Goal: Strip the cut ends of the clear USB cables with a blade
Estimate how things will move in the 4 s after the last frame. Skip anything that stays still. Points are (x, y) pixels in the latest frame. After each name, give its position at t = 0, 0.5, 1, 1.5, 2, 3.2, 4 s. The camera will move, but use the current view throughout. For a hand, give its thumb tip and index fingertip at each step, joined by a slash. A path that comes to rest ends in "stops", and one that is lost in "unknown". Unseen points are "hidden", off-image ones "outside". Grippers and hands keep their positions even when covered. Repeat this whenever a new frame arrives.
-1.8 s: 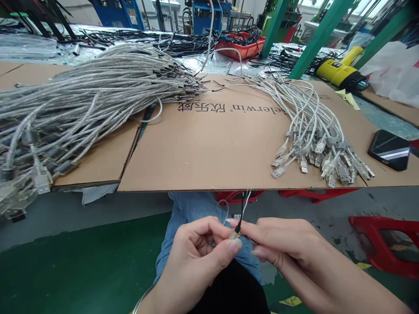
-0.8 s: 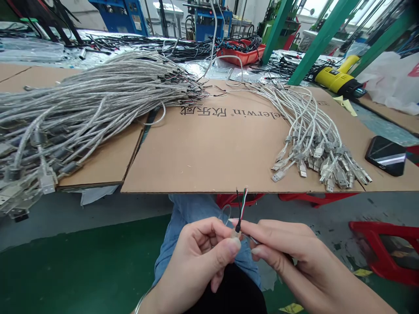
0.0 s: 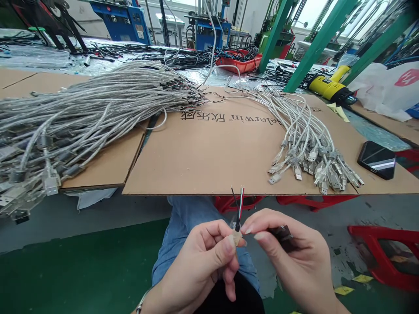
clear USB cable: (236, 238) (229, 234) (223, 232) (238, 235) (235, 228) (242, 227) (242, 226)
dark metal blade: (280, 233) (271, 228) (263, 230) (286, 242) (276, 204) (245, 252) (246, 252)
left hand: (239, 237)/(237, 251) (234, 231)/(235, 240) (224, 223)/(224, 236) (190, 221)/(214, 215) (234, 253)/(241, 264) (232, 249)/(224, 260) (235, 250)/(225, 263)
right hand: (252, 229)/(250, 244) (243, 230)/(239, 219) (228, 235)/(232, 231) (246, 236)/(243, 258) (246, 197)/(242, 213) (248, 258)/(226, 267) (251, 250)/(226, 262)

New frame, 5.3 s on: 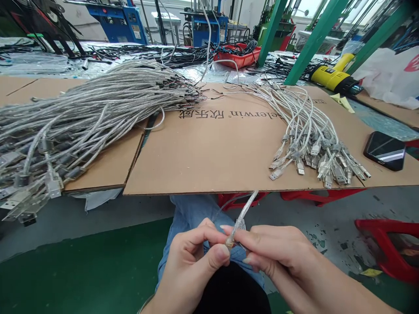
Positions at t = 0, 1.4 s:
right hand: (247, 251)/(232, 268) (253, 249)/(228, 258)

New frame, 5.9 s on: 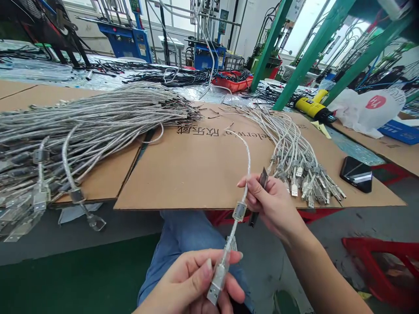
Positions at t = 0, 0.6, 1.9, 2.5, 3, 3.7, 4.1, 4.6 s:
clear USB cable: (247, 188) (232, 192) (229, 192) (233, 195) (226, 212) (227, 217) stops
dark metal blade: (259, 197) (237, 254) (235, 257) (264, 243) (250, 232) (230, 260) (230, 260) (252, 256)
left hand: (222, 263)/(238, 260) (235, 283)/(227, 255) (213, 260)/(228, 260) (215, 262)/(233, 261) (220, 261)/(241, 262) (223, 272)/(216, 259) (221, 271)/(215, 257) (224, 273)/(215, 255)
right hand: (246, 174)/(238, 186) (242, 263)/(219, 247) (239, 258)/(223, 240) (237, 244)/(231, 237) (227, 228)/(221, 224) (232, 268)/(212, 279) (231, 265)/(207, 267) (228, 258)/(219, 239)

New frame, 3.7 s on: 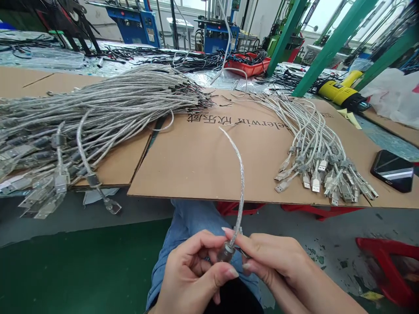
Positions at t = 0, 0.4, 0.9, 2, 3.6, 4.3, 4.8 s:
clear USB cable: (240, 209) (241, 210) (239, 207) (238, 212) (195, 249) (230, 253) (225, 252)
dark metal blade: (244, 254) (244, 253) (270, 252) (243, 251) (261, 252) (250, 225) (252, 227)
left hand: (237, 265)/(228, 250) (234, 263)/(227, 248) (237, 266)/(227, 246) (216, 241)/(219, 254) (205, 221)/(213, 215) (234, 257)/(236, 258) (228, 247)/(231, 253)
right hand: (246, 262)/(225, 271) (245, 259)/(219, 258) (242, 252)/(233, 232) (239, 252)/(210, 247) (232, 243)/(219, 223) (229, 209)/(231, 226) (242, 205)/(218, 219)

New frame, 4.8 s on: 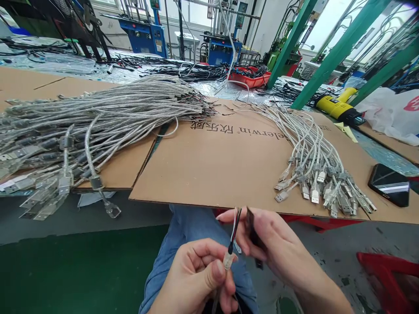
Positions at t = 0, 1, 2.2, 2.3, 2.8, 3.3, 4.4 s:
dark metal blade: (254, 236) (245, 260) (245, 267) (245, 268) (248, 265) (279, 273) (251, 226)
left hand: (230, 256)/(232, 263) (236, 264)/(224, 268) (228, 258)/(227, 281) (229, 257)/(228, 279) (232, 256)/(229, 272) (239, 262)/(225, 269) (241, 266)/(242, 277)
right hand: (245, 214)/(220, 227) (247, 265)/(218, 261) (241, 273)/outside (244, 275)/outside (245, 276)/(227, 300) (238, 260)/(242, 266) (235, 218)/(242, 244)

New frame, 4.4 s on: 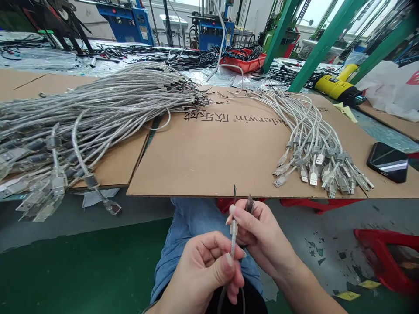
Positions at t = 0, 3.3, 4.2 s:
clear USB cable: hidden (195, 120) (235, 187)
dark metal blade: (247, 211) (276, 163) (273, 199)
left hand: (239, 250)/(241, 260) (171, 133)/(177, 141) (226, 264)/(234, 232)
right hand: (231, 205)/(240, 229) (258, 164)/(239, 138) (240, 200)/(242, 206)

